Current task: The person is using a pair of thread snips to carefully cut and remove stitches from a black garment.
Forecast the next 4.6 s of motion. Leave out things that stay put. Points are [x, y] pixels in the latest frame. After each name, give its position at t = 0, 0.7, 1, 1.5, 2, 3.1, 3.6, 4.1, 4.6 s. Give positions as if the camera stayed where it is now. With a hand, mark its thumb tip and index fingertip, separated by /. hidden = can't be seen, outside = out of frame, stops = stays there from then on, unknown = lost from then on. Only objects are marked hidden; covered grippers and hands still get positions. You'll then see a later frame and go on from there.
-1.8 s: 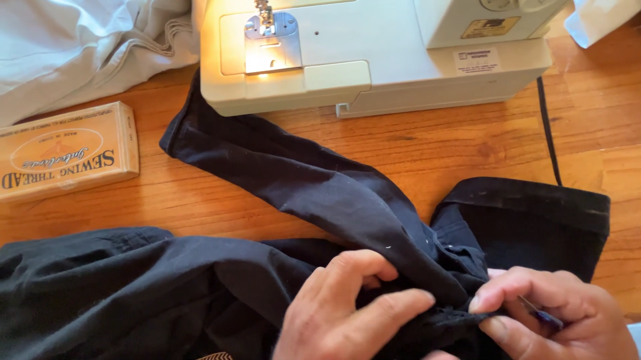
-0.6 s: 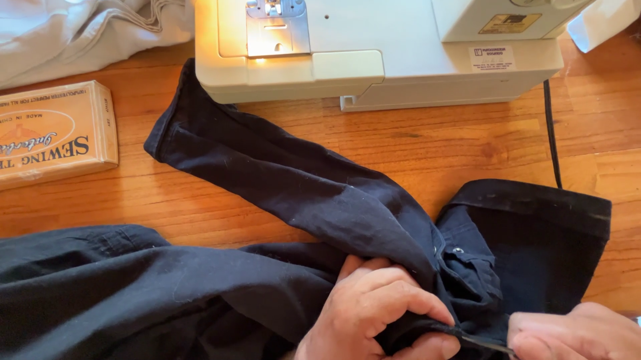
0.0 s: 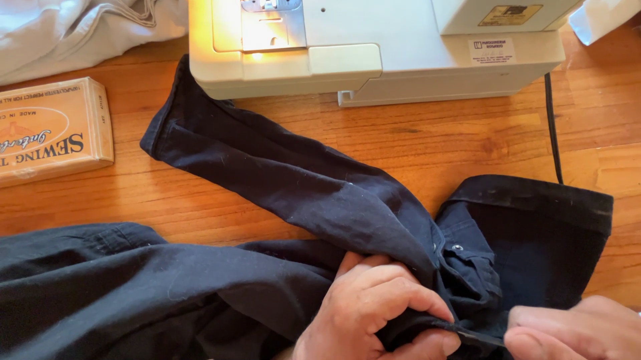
blue-handled thread snips: [496, 342] [490, 343] [482, 337] [480, 336] [478, 335] [528, 356] [536, 350] [546, 343] [519, 328]
left hand: [458, 334]/[444, 321] [457, 337]/[443, 325] [456, 340]/[441, 326] [458, 341]/[443, 327] [461, 344]/[443, 327] [449, 353]/[444, 328] [413, 345]/[435, 336] outside/[448, 331] [453, 349]/[445, 333]
right hand: [508, 328]/outside [494, 327]/outside [489, 329]/[543, 351] [504, 328]/[545, 359] [490, 329]/[551, 354] [523, 359]/[482, 331] outside/[492, 356] [493, 339]/[479, 327] [524, 338]/[493, 337]

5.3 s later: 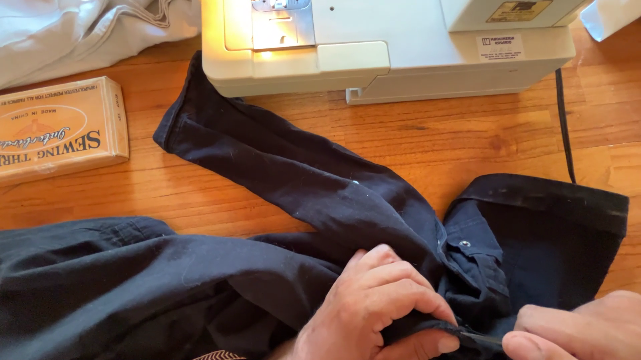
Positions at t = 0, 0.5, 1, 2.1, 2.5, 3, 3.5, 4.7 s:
black garment: [383, 232] [384, 232] [384, 233] [378, 231] [379, 230] [387, 234] [394, 242] [377, 233]
blue-handled thread snips: [495, 343] [485, 332] [536, 326] [480, 330] [485, 324] [526, 295] [503, 283] hidden
left hand: [460, 340]/[448, 323] [463, 340]/[449, 321] [463, 342]/[453, 325] [457, 341]/[447, 321] [457, 337]/[447, 319] [433, 296]/[430, 308] [441, 289]/[428, 324] [436, 300]/[433, 297]
right hand: [505, 334]/[570, 359] [492, 326]/outside [528, 340]/[520, 296] [465, 284]/[562, 320] [501, 311]/[502, 280] [483, 310]/[475, 304] [475, 294]/[477, 314] [461, 336]/[460, 316]

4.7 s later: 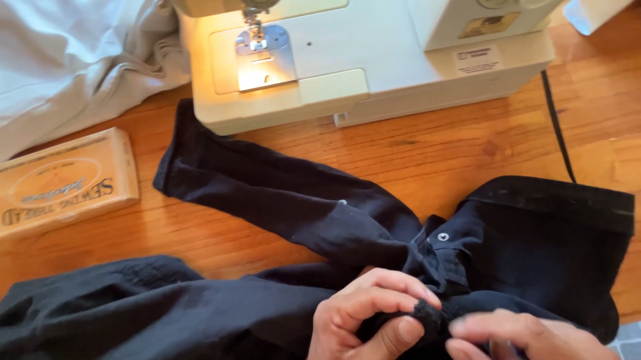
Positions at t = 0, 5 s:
black garment: [376, 252] [392, 257]
left hand: [425, 323]/[424, 319] [458, 329]/[439, 338]

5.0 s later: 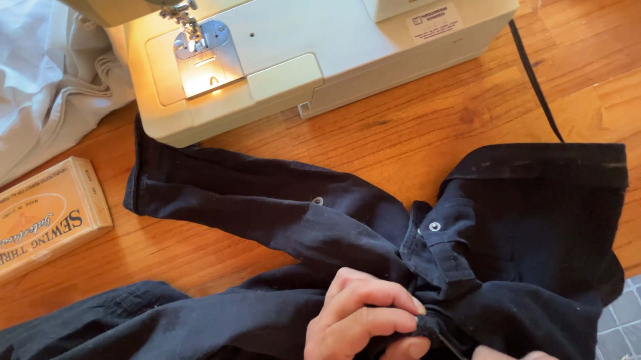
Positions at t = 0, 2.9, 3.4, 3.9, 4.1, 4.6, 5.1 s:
blue-handled thread snips: hidden [503, 330] [480, 340] [468, 334] [484, 335] [476, 341] [465, 332]
left hand: [436, 322]/[418, 334] [412, 331]/[407, 336] [428, 339]/[412, 331] stops

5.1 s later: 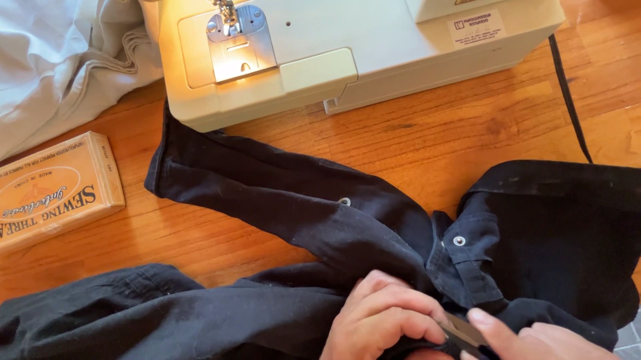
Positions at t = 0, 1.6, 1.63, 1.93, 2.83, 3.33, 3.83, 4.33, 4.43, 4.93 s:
black garment: [377, 256] [377, 257] [378, 259] [380, 257] [374, 290] [377, 264] [378, 259] [374, 255] [375, 257] [370, 250]
blue-handled thread snips: [471, 340] [526, 337] [537, 342] [538, 348] outside outside outside [584, 342] [569, 327] [556, 345]
left hand: [452, 351]/[440, 342] [447, 346]/[432, 342] [449, 348]/[433, 342] outside/[445, 358] outside outside outside [449, 359]/[434, 346] outside/[436, 347] [427, 316]/[431, 328]
right hand: [485, 355]/[480, 308] [506, 313]/[514, 339] [516, 326]/[522, 350] outside/[477, 353] outside/[474, 319] outside/[546, 336] outside/[529, 312] [524, 326]/[523, 313] [513, 321]/[512, 310] [495, 322]/[489, 303]

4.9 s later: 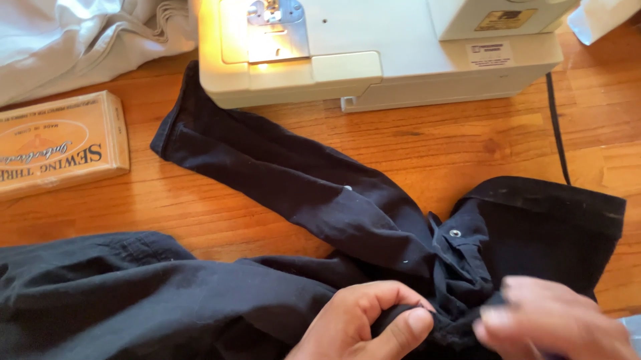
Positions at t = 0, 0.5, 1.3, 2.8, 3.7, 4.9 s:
blue-handled thread snips: [543, 353] [535, 346] [535, 321] [525, 310] [512, 347] [537, 355]
left hand: [432, 313]/[433, 326] [439, 318]/[435, 319] [427, 314]/[427, 313] [435, 308]/[432, 326] [446, 331]/[437, 292] outside/[452, 355]
right hand: [488, 329]/[484, 310] [489, 338]/[481, 323] [477, 310]/[482, 306] [482, 313]/[485, 306] outside/[481, 315] [494, 347]/[494, 351]

